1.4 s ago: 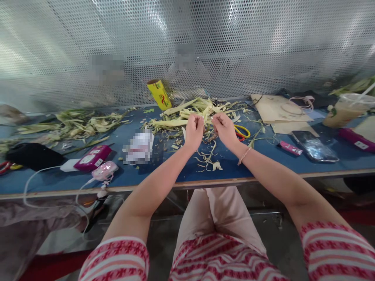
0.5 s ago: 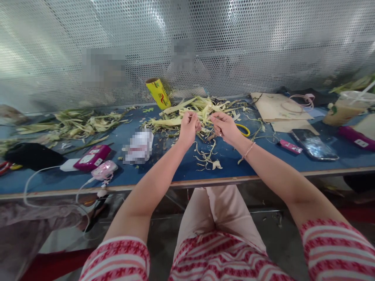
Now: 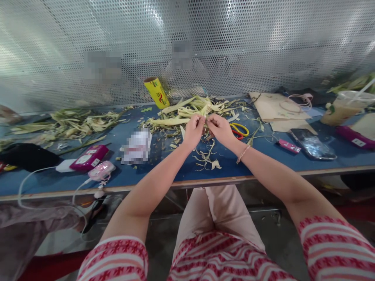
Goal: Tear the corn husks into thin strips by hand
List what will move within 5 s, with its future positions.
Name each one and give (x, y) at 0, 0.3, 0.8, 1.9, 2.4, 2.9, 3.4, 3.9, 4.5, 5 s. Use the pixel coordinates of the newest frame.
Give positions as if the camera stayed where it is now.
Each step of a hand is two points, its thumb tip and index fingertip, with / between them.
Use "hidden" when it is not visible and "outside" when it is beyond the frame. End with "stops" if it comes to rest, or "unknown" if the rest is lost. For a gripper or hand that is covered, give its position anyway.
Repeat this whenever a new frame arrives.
left hand: (208, 115)/(202, 123) (205, 113)/(200, 121) (204, 112)/(198, 121) (208, 124)/(209, 120) (208, 124)/(210, 120) (209, 121)/(207, 124) (206, 119)/(205, 125) (205, 115)/(204, 121) (207, 117)/(204, 122) (214, 124)/(206, 122)

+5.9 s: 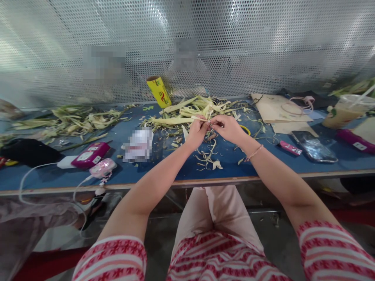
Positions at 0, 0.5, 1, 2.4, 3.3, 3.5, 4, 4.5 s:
left hand: (211, 120)/(207, 123) (203, 112)/(202, 118) (208, 115)/(206, 122) (209, 120)/(209, 121) (210, 122)/(211, 120) (210, 123)/(211, 120) (210, 122)/(212, 121) (207, 122)/(210, 120)
right hand: (213, 126)/(211, 128) (211, 122)/(211, 118) (210, 124)/(212, 126) stops

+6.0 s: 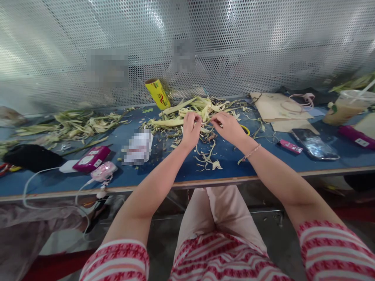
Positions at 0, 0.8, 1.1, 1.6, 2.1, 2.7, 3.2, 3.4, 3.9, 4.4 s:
left hand: (204, 117)/(200, 123) (208, 116)/(203, 128) (206, 116)/(202, 127) (207, 116)/(202, 127) (204, 115)/(203, 117) (212, 123)/(209, 123) (212, 123)/(209, 127) (214, 123)/(209, 125) (211, 122)/(207, 119) (203, 118)/(199, 114)

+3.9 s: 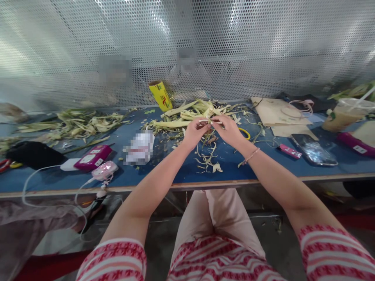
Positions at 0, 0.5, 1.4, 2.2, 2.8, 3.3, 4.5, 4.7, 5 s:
wide pale corn husk strip: hidden hidden (188, 140) (200, 135) (210, 131) (205, 138) (194, 125) (193, 123) (191, 130)
scissors with red and yellow handles: (245, 133) (245, 133) (245, 133) (245, 133) hidden hidden (234, 116) (225, 122) (220, 127)
left hand: (212, 125)/(209, 122) (205, 121)/(201, 117) (184, 117)/(178, 117) unknown
right hand: (212, 123)/(210, 122) (212, 123)/(211, 121) (216, 133)/(211, 134) (215, 131)/(214, 121) (212, 122)/(214, 117) (214, 120)/(216, 118) (232, 124)/(236, 121) (218, 126)/(225, 120) (212, 131)/(219, 126)

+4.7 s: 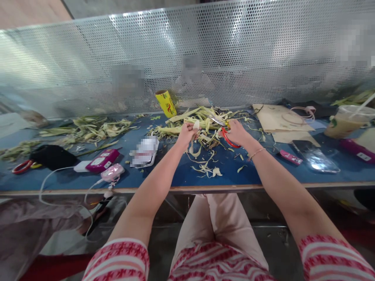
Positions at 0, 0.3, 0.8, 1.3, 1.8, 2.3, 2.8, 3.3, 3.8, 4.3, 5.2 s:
wide pale corn husk strip: (196, 130) (193, 136) (194, 137) (196, 136) (197, 133) (206, 140) (212, 151) (211, 147) (213, 145) (211, 144) (203, 136)
scissors with red and yellow handles: (226, 128) (220, 133) (217, 135) (218, 134) (239, 139) (243, 139) stops
left hand: (199, 130)/(192, 126) (198, 127)/(190, 121) (203, 129)/(194, 122) (203, 129)/(196, 124) (201, 129)/(198, 123) (205, 129)/(200, 128) (217, 139)/(210, 138) (213, 135)/(208, 134) (212, 133)/(211, 131) (210, 132)/(210, 131) (198, 126)/(197, 122)
right hand: (219, 132)/(227, 127) (213, 137)/(221, 132) (210, 138)/(219, 138) (212, 136)/(222, 137) (235, 134)/(241, 133) (214, 130)/(214, 136) (210, 139)/(213, 137) (210, 135)/(216, 132) (211, 131)/(213, 131) (211, 131)/(212, 131) (216, 161)/(215, 158)

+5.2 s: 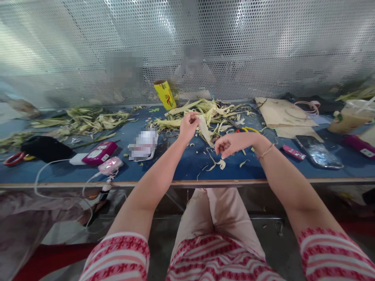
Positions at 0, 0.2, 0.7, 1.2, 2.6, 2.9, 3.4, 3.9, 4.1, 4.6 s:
wide pale corn husk strip: (204, 130) (203, 129) (205, 131) (209, 137) (214, 136) stops
left hand: (200, 119)/(198, 115) (197, 119)/(195, 116) (202, 121)/(200, 118) (213, 126)/(209, 126) (212, 125)/(212, 126) stops
right hand: (218, 156)/(216, 152) (222, 169)/(220, 163) (239, 105)/(236, 104) (211, 128)/(212, 126) (213, 125)/(213, 125) (214, 127)/(213, 125) (213, 127)/(214, 128) stops

